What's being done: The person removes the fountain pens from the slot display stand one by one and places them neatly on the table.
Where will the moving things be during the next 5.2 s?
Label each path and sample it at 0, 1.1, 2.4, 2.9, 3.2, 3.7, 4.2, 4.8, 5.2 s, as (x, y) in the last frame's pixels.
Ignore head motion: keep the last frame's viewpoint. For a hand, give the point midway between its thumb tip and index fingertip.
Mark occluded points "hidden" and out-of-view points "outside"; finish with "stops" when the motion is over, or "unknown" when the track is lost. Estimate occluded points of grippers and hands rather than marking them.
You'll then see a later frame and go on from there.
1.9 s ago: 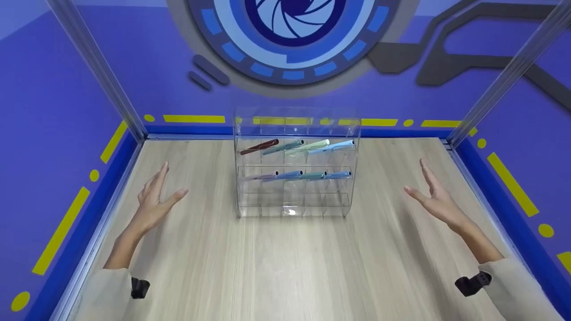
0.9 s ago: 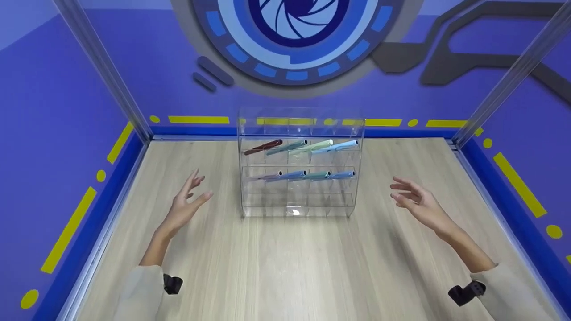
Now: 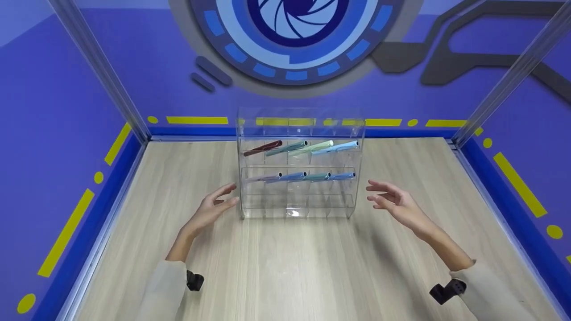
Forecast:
blue fountain pen: (341, 177) (341, 177) (345, 172) (370, 170) (390, 180) (393, 190) (385, 203) (369, 214) (365, 217)
left hand: (239, 195) (245, 184) stops
right hand: (373, 194) (354, 181) (350, 173) (385, 166) (402, 167) (400, 179) (388, 191) (373, 203) (367, 207)

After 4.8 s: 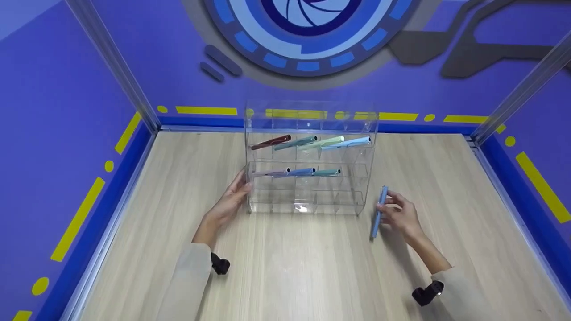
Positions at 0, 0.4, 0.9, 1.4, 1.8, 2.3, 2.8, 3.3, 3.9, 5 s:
blue fountain pen: (378, 212) (374, 216) (368, 222) stops
right hand: (384, 201) (377, 205) (369, 212) (368, 214) (371, 213) (382, 202) (370, 189) (345, 178) (332, 176) (333, 176)

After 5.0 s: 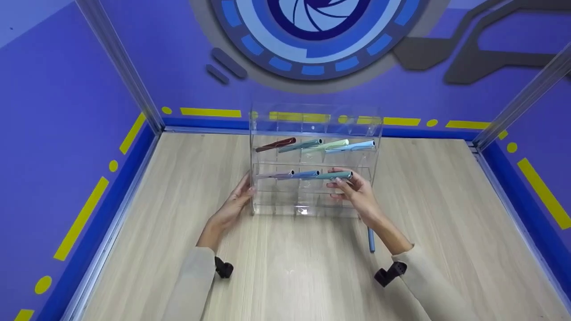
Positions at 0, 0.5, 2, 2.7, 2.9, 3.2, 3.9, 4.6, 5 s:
teal green fountain pen: (334, 176) (341, 176) (371, 190) (385, 198) (388, 202) (389, 208) (383, 225) stops
right hand: (337, 179) (349, 178) (380, 185) (394, 187) (397, 192) (398, 198) (385, 214) (383, 218) (382, 219)

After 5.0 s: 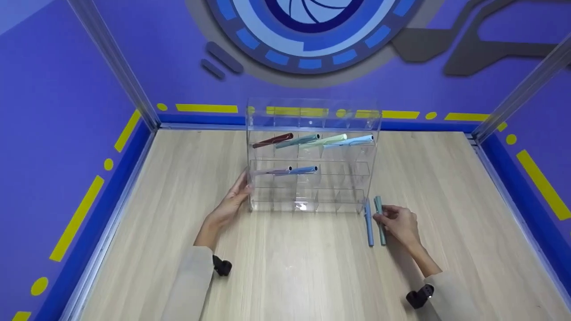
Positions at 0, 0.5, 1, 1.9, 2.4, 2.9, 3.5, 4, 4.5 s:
blue fountain pen: (302, 170) (302, 170) (302, 170) (302, 170) (311, 171) (350, 172) (389, 182) (402, 198) (401, 218)
left hand: (253, 181) (253, 181) (252, 177) (252, 167) stops
right hand: (381, 213) (380, 210) (350, 199) (312, 172) (321, 174) (362, 169) (395, 172) (408, 188) (403, 206)

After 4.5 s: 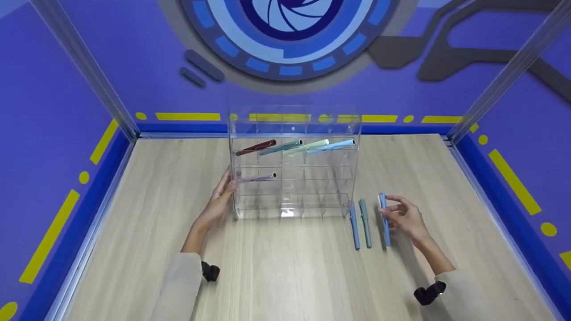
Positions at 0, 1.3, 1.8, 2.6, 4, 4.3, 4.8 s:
pale pink fountain pen: (258, 178) (258, 178) (258, 178) (258, 178) (267, 177) (277, 174) (308, 193)
right hand: (386, 208) (379, 211) (377, 202) (327, 187) (280, 178) (289, 176) (314, 186)

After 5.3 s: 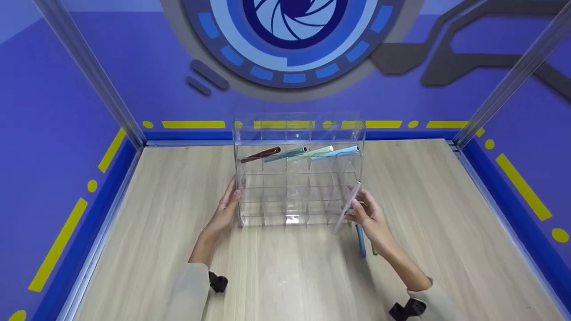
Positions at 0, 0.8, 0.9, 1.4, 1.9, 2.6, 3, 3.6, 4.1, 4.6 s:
pale pink fountain pen: (347, 208) (390, 214) (394, 217) (398, 227) (394, 230) stops
right hand: (353, 197) (395, 204) (398, 205) (401, 213) (396, 216) (392, 218) (393, 219) (395, 205) (378, 191) (366, 181)

